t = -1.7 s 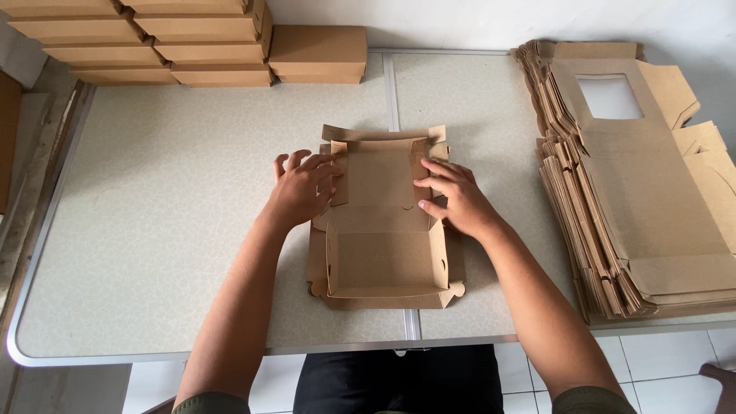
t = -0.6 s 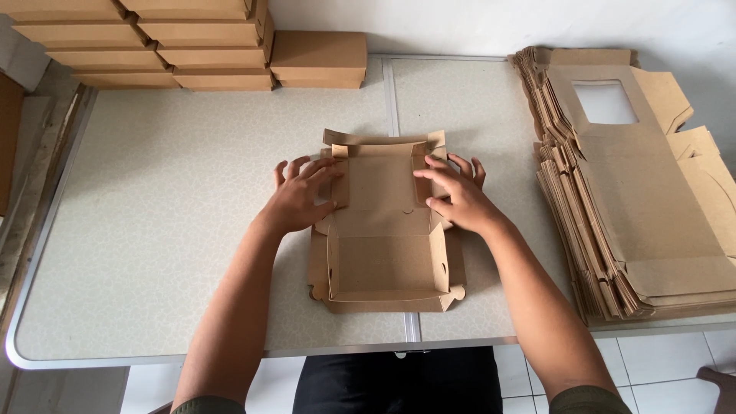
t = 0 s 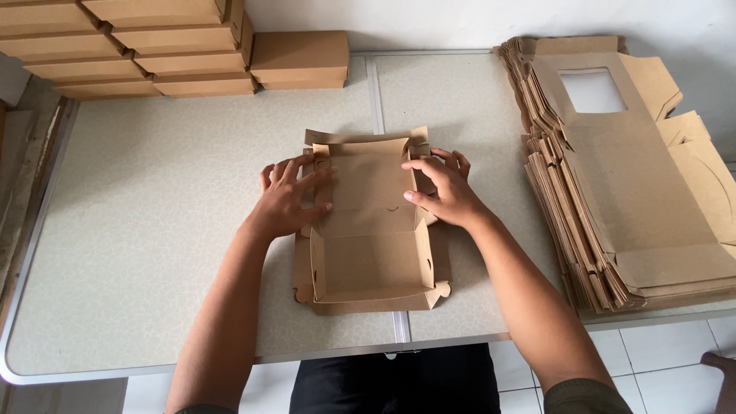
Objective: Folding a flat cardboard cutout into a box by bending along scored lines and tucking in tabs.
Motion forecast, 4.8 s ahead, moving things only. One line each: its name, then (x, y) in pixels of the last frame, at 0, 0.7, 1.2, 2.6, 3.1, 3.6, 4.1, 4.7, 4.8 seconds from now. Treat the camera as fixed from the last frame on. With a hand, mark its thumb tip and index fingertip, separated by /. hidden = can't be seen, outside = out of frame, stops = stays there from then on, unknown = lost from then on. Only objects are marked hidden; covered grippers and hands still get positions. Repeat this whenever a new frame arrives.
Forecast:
left hand: (333, 206)/(331, 172) (320, 202)/(310, 177) (319, 196)/(316, 165) (405, 160)/(401, 161) (407, 159)/(404, 161) (411, 161)/(409, 161) (402, 156)/(403, 158) (402, 159)/(405, 147) (381, 145)/(381, 136)
right hand: (406, 195)/(406, 167) (407, 192)/(408, 166) (407, 193)/(408, 166) (420, 151)/(424, 144) (417, 150)/(422, 145) (416, 151)/(420, 146) (419, 148)/(418, 142) (409, 151)/(416, 144) (410, 150)/(415, 145)

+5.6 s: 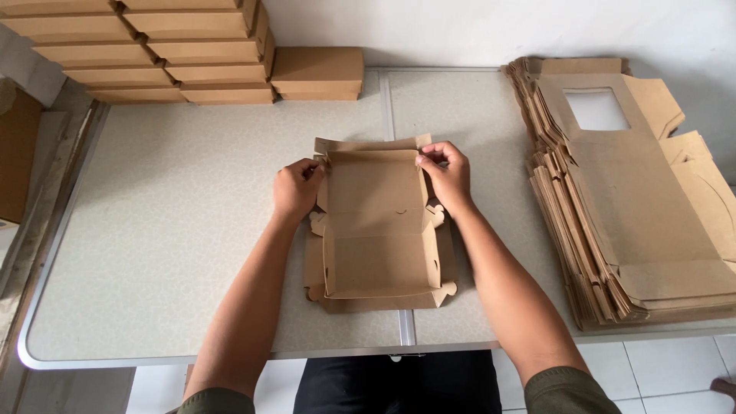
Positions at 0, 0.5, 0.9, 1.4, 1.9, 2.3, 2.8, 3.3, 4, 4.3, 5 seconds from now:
left hand: (321, 171)/(320, 169) (318, 171)/(319, 169) (321, 169)/(322, 169) (318, 167)/(322, 168) (320, 167)/(322, 171) (318, 168)/(318, 172) (325, 172)/(314, 182) (319, 172)/(313, 183) (326, 165)/(318, 175) (367, 212)/(349, 211) (403, 275)/(419, 217)
right hand: (418, 159)/(422, 152) (361, 173)/(345, 154) (365, 176)/(325, 155) (359, 179)/(324, 161) (352, 183)/(320, 163) (351, 192)/(325, 173) (356, 192)/(333, 182) (392, 150)/(389, 142) (427, 190)/(429, 196) (425, 188)/(429, 195) (419, 203)/(408, 194)

